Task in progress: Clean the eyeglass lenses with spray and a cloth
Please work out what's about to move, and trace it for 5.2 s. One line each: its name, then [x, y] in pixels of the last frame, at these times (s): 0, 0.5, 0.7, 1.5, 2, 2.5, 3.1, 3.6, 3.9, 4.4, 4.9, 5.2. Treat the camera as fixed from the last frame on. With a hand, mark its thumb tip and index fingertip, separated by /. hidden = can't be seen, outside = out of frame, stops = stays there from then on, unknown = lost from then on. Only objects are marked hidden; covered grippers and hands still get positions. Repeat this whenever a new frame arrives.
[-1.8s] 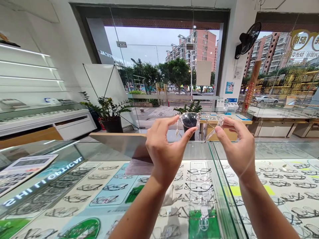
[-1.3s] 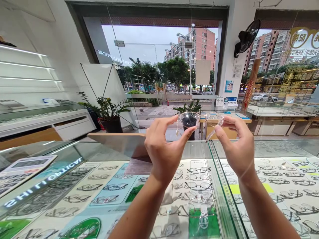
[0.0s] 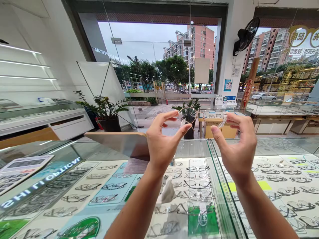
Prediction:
clear-framed eyeglasses: [201, 118] [202, 117] [200, 117] [200, 117] [199, 115] [198, 114] [195, 114] [196, 117] [197, 118] [197, 119] [198, 121] [198, 122]
left hand: [192, 123]/[178, 113] [193, 123]/[180, 113] [193, 124]/[177, 114] [193, 123]/[179, 114] [189, 121]/[173, 112] [188, 124]/[169, 112] [193, 128]/[171, 117] [191, 127]/[172, 115] [192, 128]/[172, 116] [193, 128]/[172, 113] [196, 130]/[178, 116] [195, 130]/[175, 117]
right hand: [215, 126]/[223, 116] [214, 126]/[223, 115] [215, 124]/[221, 114] [211, 126]/[219, 115] [213, 127]/[213, 112] [219, 121]/[215, 113] [220, 117]/[218, 113] [222, 117]/[219, 114] [223, 117]/[219, 115] [223, 117]/[221, 113] [224, 117]/[220, 115] [222, 118]/[217, 117]

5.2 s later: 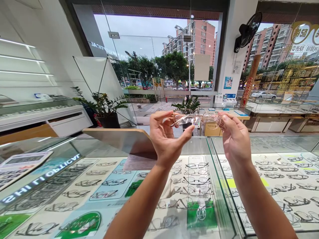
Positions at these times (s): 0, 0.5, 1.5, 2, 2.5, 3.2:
clear-framed eyeglasses: [198, 119] [198, 120] [202, 124] [209, 119] [191, 145] [191, 151]
left hand: [194, 127]/[175, 113] [193, 124]/[172, 114] [193, 124]/[198, 124] [191, 119]/[190, 120] outside outside
right hand: [222, 115]/[217, 114] [220, 114]/[215, 114] [199, 135]/[197, 123] [207, 127]/[209, 125] [197, 147]/[197, 148] [196, 150]/[196, 152]

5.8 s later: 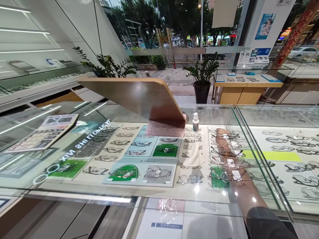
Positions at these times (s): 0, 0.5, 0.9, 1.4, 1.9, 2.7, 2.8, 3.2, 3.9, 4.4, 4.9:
thin dark-rimmed eyeglasses: [225, 136] [225, 136] [225, 136] [225, 136] [225, 135] [277, 213] outside [232, 205] [216, 132] stops

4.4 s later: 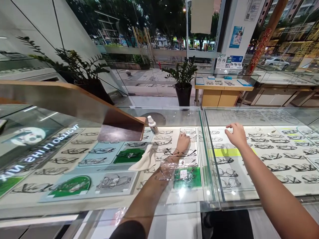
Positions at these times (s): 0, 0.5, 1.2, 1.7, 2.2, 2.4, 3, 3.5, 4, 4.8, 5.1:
pale thin-framed eyeglasses with tag: [173, 173] [173, 173] [173, 173] [173, 173] [173, 173] [173, 173] [173, 173] [179, 177] [189, 227] [189, 177] [189, 177]
left hand: [188, 141]/[188, 141] [190, 141]/[189, 141] [188, 142]/[187, 142] [188, 141]/[188, 141] [187, 142]/[188, 143] [187, 147]/[187, 143] [183, 228]/[176, 227] [178, 197]/[179, 187] outside/[186, 224] [190, 193]/[190, 175] [190, 195]/[190, 176]

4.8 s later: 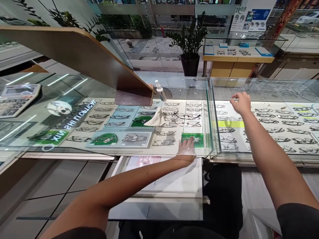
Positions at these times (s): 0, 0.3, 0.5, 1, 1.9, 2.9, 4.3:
black round-rimmed eyeglasses: [186, 117] [186, 117] [186, 117] [186, 117] [188, 116] [185, 146] [192, 126]
left hand: [194, 153]/[194, 140] [193, 154]/[194, 141] [193, 155]/[195, 142] [196, 173]/[195, 176] [186, 121]/[183, 124] [182, 147]/[183, 150] [194, 127]/[192, 126]

